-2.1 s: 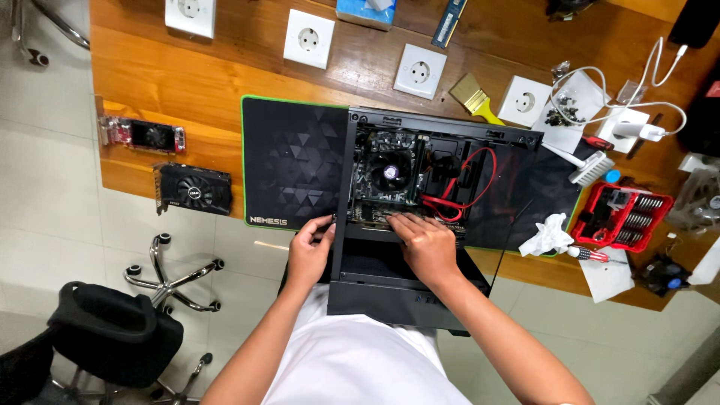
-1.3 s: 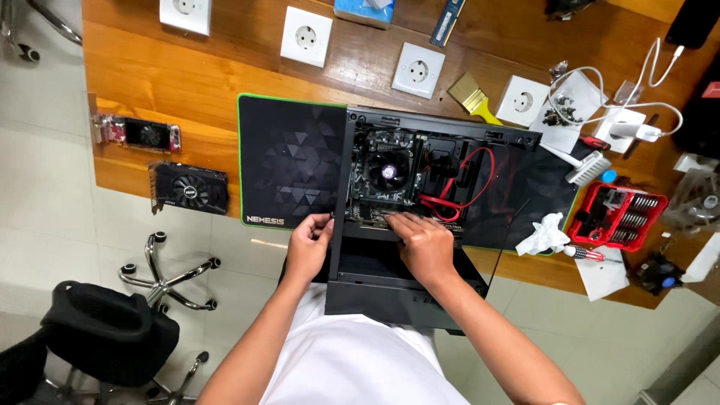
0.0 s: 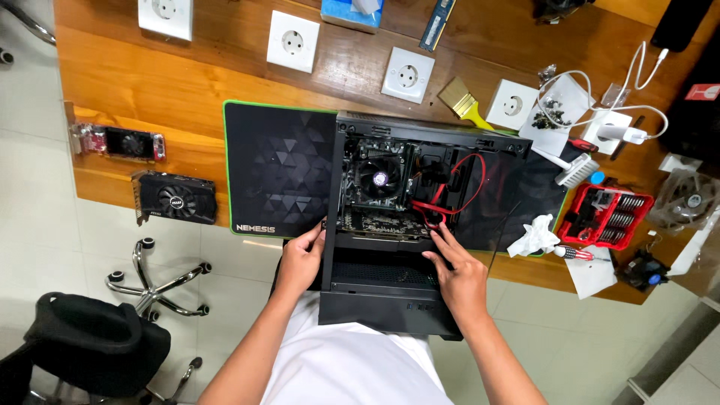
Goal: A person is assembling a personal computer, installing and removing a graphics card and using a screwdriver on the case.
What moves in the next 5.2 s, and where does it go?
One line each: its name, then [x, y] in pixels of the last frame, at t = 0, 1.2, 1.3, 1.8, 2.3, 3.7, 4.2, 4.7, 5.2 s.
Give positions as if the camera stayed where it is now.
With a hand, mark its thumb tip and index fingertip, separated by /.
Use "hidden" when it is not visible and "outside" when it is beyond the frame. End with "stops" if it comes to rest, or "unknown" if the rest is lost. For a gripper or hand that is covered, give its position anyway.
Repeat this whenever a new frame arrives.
left hand: [325, 231]/[328, 221] [326, 223]/[327, 211] [326, 225]/[326, 211] [326, 221]/[325, 208] [324, 230]/[323, 209] [322, 229]/[324, 214] [280, 242]/[283, 219] [348, 299]/[362, 273] [425, 319]/[444, 317]
right hand: [424, 251]/[429, 232] [429, 238]/[428, 228] [429, 240]/[430, 227] [427, 243]/[433, 231] [431, 240]/[444, 229] [415, 247]/[426, 235] [484, 303]/[498, 297] [471, 299]/[475, 292] [471, 299]/[478, 289]

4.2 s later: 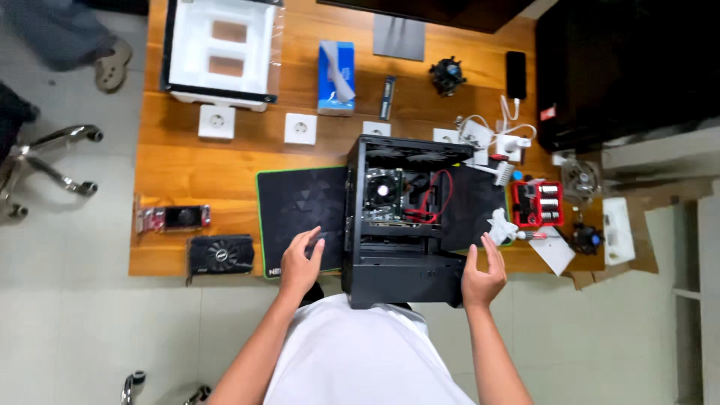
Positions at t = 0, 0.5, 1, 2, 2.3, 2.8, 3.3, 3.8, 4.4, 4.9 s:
left hand: [322, 242]/[321, 227] [383, 262]/[389, 232] [441, 267]/[453, 260] [480, 252]/[490, 249] [475, 252]/[483, 249] [478, 248]/[486, 247] [474, 247]/[482, 244] stops
right hand: [476, 245]/[482, 235] [469, 264]/[471, 262] [470, 266]/[472, 260] [487, 247]/[482, 246] [542, 210]/[539, 211] [540, 189]/[539, 189] [490, 157]/[485, 154] [478, 155]/[475, 150] stops

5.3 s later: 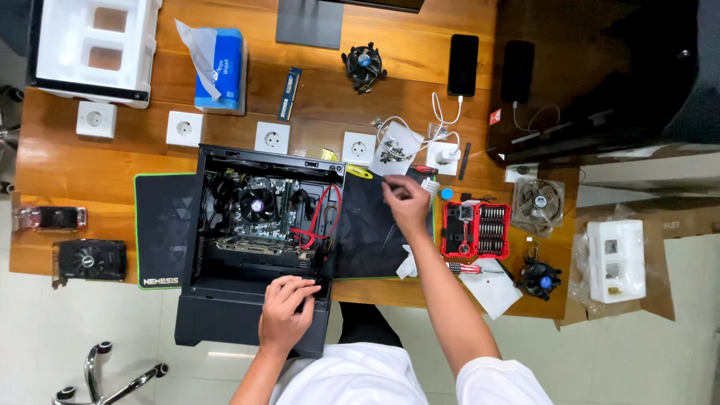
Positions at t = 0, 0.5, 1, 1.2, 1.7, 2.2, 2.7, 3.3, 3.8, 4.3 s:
red and white screwdriver: [469, 269] [469, 269] [469, 269] [469, 269] [469, 269] [468, 272] [461, 290] [411, 342] [400, 344] [382, 353]
small screw: hidden [406, 224] [367, 310] [375, 313] hidden hidden hidden [348, 308] [340, 320] [324, 330]
left hand: [309, 291]/[318, 289] [314, 293]/[322, 291] [347, 305]/[350, 295] [370, 312]/[375, 312] [377, 329]/[375, 318] [358, 330]/[358, 315] [354, 319]/[352, 303] [345, 313]/[344, 299] [337, 324]/[339, 312] [317, 332]/[326, 327]
right hand: [384, 185]/[386, 178] [403, 228]/[413, 223] [366, 311]/[370, 308] [378, 316]/[378, 315] [437, 279]/[445, 278] [455, 261]/[452, 271] [440, 301]/[441, 291] [429, 356]/[413, 338] [423, 353]/[407, 336] [409, 365]/[391, 343]

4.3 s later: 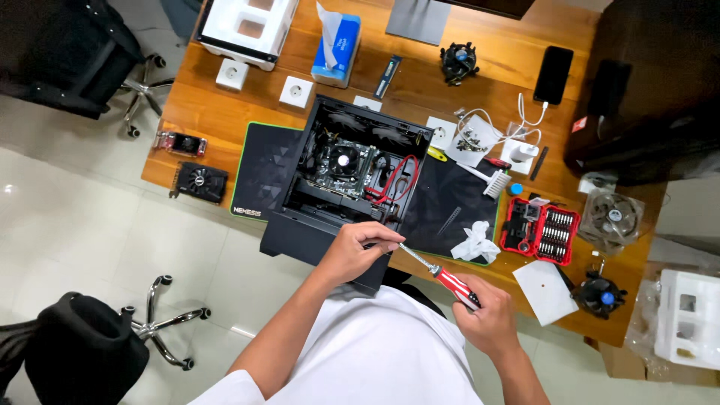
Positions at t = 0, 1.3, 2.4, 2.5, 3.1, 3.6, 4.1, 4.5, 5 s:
red and white screwdriver: [446, 279] [323, 226] [270, 181] [268, 179] [236, 182] [229, 191] [226, 192] [226, 196] [220, 202]
small screw: [401, 244] [291, 186] [253, 170] [250, 170] [216, 165] [209, 171] [207, 172] stops
left hand: [394, 244]/[403, 241] [250, 190]/[256, 183] [299, 189]/[300, 177] [299, 191]/[300, 177] [261, 182]/[267, 158] [237, 179]/[249, 154] [236, 177]/[244, 152] [240, 186]/[244, 153] [229, 183]/[248, 170]
right hand: [465, 304]/[451, 281] [317, 246]/[327, 226] [264, 192]/[274, 180] [261, 191]/[272, 179] [225, 193]/[239, 178] [220, 203]/[232, 186] [218, 205]/[229, 188] [219, 208]/[230, 192] [215, 215]/[223, 201]

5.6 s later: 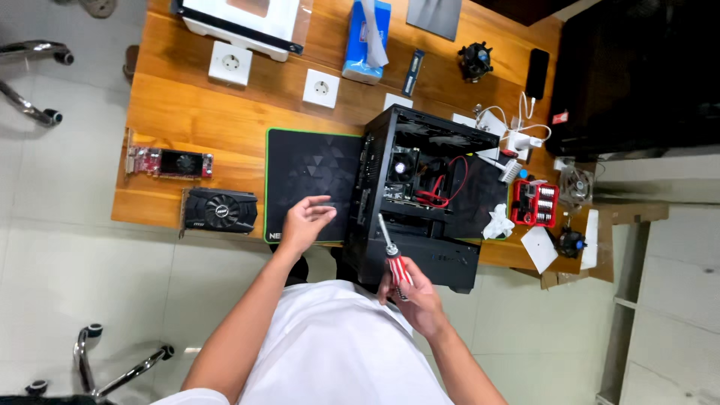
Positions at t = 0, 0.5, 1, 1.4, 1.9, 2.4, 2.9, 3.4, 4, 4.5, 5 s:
red and white screwdriver: [395, 261] [420, 277] [446, 291] [473, 295] [537, 279] [573, 257] [569, 233] [559, 232] [630, 263] [618, 290] [543, 267]
small screw: [380, 216] [433, 238] [467, 255] [502, 268] [570, 260] hidden hidden hidden hidden hidden hidden
black metal slot cover plate: hidden hidden hidden hidden hidden hidden hidden hidden [616, 240] [577, 264] [504, 262]
left hand: [334, 213]/[329, 201] [317, 207]/[324, 201] [324, 208]/[324, 194] [310, 193]/[305, 184] [447, 271]/[452, 265] [526, 285]/[532, 279] [526, 278]/[531, 274] [540, 278]/[544, 274] [569, 273]/[565, 269] [570, 267]/[562, 259] [502, 266]/[493, 259]
right hand: [400, 281]/[387, 265] [399, 284]/[404, 283] [427, 296]/[430, 299] [459, 290]/[457, 307] [530, 263]/[522, 266] [565, 251]/[560, 253] [565, 233]/[561, 236] [558, 232]/[556, 231] [617, 247]/[624, 246] [588, 268]/[594, 277] [519, 274]/[513, 259]

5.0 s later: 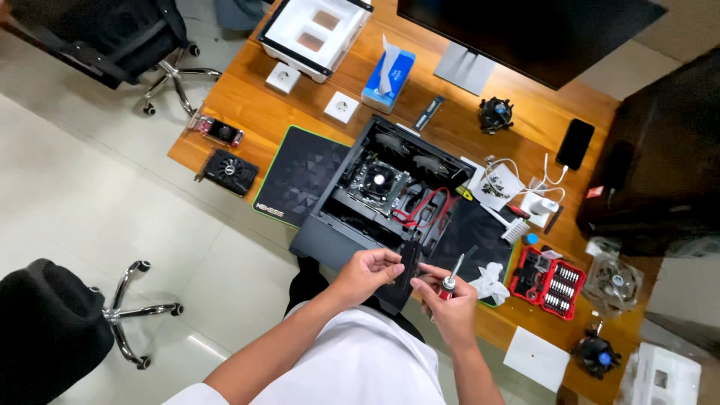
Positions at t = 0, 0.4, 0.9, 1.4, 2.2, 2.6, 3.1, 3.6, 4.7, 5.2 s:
black computer case: [382, 207] [382, 207] [382, 207] [382, 207] [382, 207] [382, 207] [382, 207] [379, 202] [379, 196] [345, 180]
red and white screwdriver: [448, 285] [363, 243] [315, 214] [316, 214] [313, 206] [307, 203] [344, 198] [348, 201] [387, 217] [360, 207]
black metal slot cover plate: [407, 266] [336, 228] [288, 203] [292, 206] [297, 201] [294, 193] [298, 198] [301, 198] [317, 193] [286, 186]
left hand: [402, 268]/[404, 264] [330, 239]/[338, 232] [273, 195]/[284, 187] [285, 195]/[296, 188] [296, 201]/[304, 197] [293, 196]/[304, 192] [297, 189]/[309, 188] [299, 191]/[313, 188] [317, 198]/[331, 188] [284, 193]/[299, 181]
right hand: [415, 280]/[419, 266] [332, 245]/[336, 239] [293, 215]/[298, 212] [298, 210]/[302, 206] [291, 206]/[299, 202] [285, 204]/[293, 202] [320, 197]/[337, 200] [330, 208]/[339, 211] [357, 214]/[362, 214] [329, 202]/[337, 205]

